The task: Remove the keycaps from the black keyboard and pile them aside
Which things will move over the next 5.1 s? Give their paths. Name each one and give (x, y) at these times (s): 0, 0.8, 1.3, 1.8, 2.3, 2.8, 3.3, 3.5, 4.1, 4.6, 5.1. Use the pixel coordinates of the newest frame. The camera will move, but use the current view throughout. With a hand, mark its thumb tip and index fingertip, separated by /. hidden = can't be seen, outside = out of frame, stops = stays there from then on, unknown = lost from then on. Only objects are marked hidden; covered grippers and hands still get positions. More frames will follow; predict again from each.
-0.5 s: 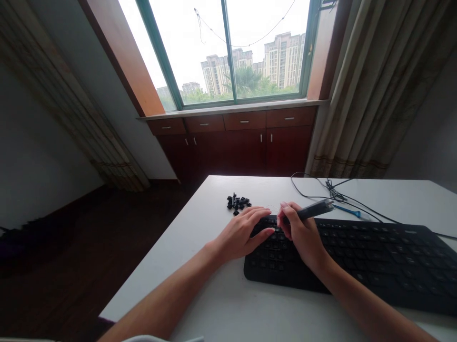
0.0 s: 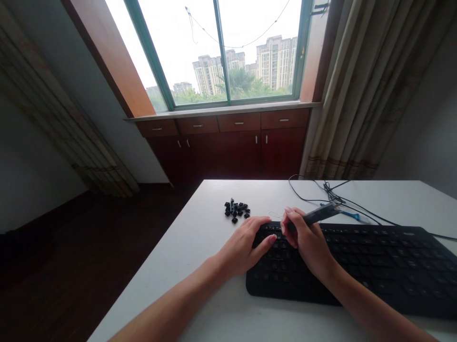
dark gray keycap puller: (313, 218) (316, 214) (302, 212) (295, 210) (305, 214) (308, 215) (318, 222) (318, 224) (318, 223) (319, 226) (320, 228)
left hand: (274, 240)/(275, 221) (277, 245)/(280, 225) (270, 215)/(279, 216) (269, 240)/(278, 227) (269, 242)/(277, 227) (271, 243)/(279, 228) (279, 242)/(282, 238) (279, 247)/(284, 241) (281, 246)/(283, 234) stops
right hand: (286, 208)/(285, 226) (290, 205)/(290, 225) (281, 211)/(286, 235) (276, 211)/(285, 237) (283, 216)/(290, 240) (285, 217)/(287, 235) (287, 222)/(293, 246) (289, 221)/(290, 243) (293, 218)/(298, 231) (300, 214)/(291, 231) (296, 217)/(295, 246)

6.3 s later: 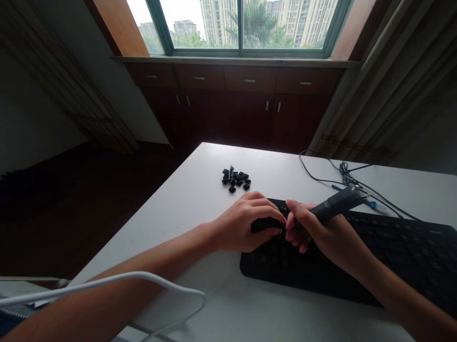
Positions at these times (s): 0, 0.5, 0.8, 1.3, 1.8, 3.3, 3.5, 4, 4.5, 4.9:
dark gray keycap puller: (325, 210) (323, 208) (322, 211) (323, 215) (311, 215) (316, 219) (316, 219) (317, 220) (332, 221) (345, 220)
left hand: (279, 232)/(288, 226) (280, 229)/(286, 229) (280, 228)/(285, 228) (283, 246)/(296, 212) (288, 232)/(303, 207) (287, 234)/(291, 205) (287, 233)/(292, 206) (286, 233)/(294, 207) (282, 225)/(289, 212) (278, 222)/(275, 213)
right hand: (288, 203)/(288, 230) (288, 200)/(288, 229) (286, 202)/(285, 227) (285, 205)/(288, 229) (278, 207)/(288, 237) (283, 205)/(291, 232) (283, 205)/(292, 232) (287, 202)/(295, 231) (292, 201)/(287, 226) (306, 195)/(293, 209)

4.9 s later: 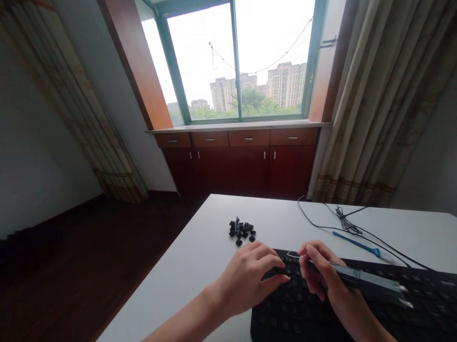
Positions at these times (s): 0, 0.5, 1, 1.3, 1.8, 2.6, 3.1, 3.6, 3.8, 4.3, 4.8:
dark gray keycap puller: (346, 273) (342, 274) (342, 273) (345, 272) (337, 262) (308, 247) (309, 249) (311, 246) (311, 246) (313, 251) (304, 252)
left hand: (287, 278)/(283, 268) (239, 224)/(241, 220) (243, 229)/(246, 229) (246, 228)/(248, 225) (282, 272)/(288, 267) (281, 270)/(287, 268) (282, 271)/(286, 267) (282, 272)/(287, 270) (282, 272)/(288, 270) (286, 281)/(290, 271) (285, 276)/(291, 264)
right hand: (306, 246)/(299, 262) (303, 249)/(297, 264) (302, 249)/(296, 263) (304, 248)/(300, 263) (302, 245)/(299, 270) (283, 240)/(290, 276) (284, 245)/(291, 277) (283, 241)/(291, 277) (283, 239)/(290, 273) (282, 246)/(288, 276) (275, 253)/(284, 283)

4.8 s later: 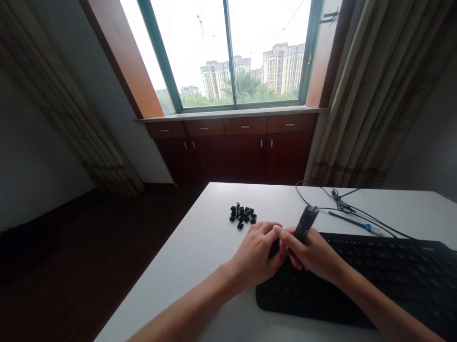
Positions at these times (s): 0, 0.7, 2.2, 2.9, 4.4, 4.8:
dark gray keycap puller: (302, 229) (305, 226) (311, 230) (310, 226) (293, 215) (285, 220)
left hand: (284, 251)/(290, 241) (286, 257)/(293, 253) (291, 250)/(301, 231) (282, 247)/(287, 245) stops
right hand: (276, 231)/(284, 257) (282, 226)/(287, 248) (285, 228)/(298, 255) (286, 227)/(289, 249) (276, 227)/(289, 242) (271, 232)/(289, 241)

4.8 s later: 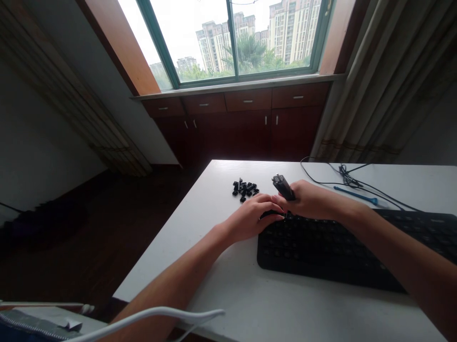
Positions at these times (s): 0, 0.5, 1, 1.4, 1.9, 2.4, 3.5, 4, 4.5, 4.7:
dark gray keycap puller: (286, 192) (291, 189) (288, 188) (306, 195) (307, 202) (311, 204) (315, 198) (309, 195) (292, 190) (299, 192)
left hand: (282, 219)/(286, 215) (287, 227)/(289, 213) (285, 217)/(290, 206) (289, 218)/(296, 222) (295, 226)/(310, 212) (289, 229)/(307, 209) (282, 218)/(288, 211) (283, 218)/(288, 216) stops
right hand: (272, 203)/(290, 211) (277, 194)/(285, 213) (273, 193)/(285, 212) (279, 198)/(287, 222) (279, 207)/(300, 234) (285, 199)/(284, 219) (287, 202)/(297, 229) (286, 201)/(294, 220) (275, 201)/(288, 216) (278, 203)/(286, 220)

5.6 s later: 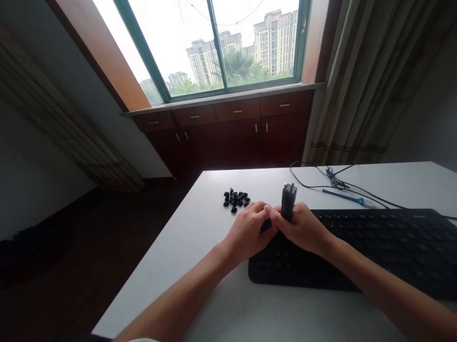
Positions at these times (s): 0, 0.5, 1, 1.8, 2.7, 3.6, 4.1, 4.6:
dark gray keycap puller: (287, 206) (292, 211) (304, 207) (315, 203) (312, 204) (310, 195) (357, 213) (388, 239)
black keycap: hidden hidden hidden (267, 215) (223, 196) stops
left hand: (275, 226)/(278, 222) (279, 226)/(292, 221) unknown
right hand: (267, 212)/(278, 232) (270, 209)/(281, 227) (276, 204)/(279, 224) (285, 195)/(292, 221) (281, 199)/(290, 226) (282, 190)/(287, 216) (319, 204)/(313, 210) (381, 212)/(366, 241)

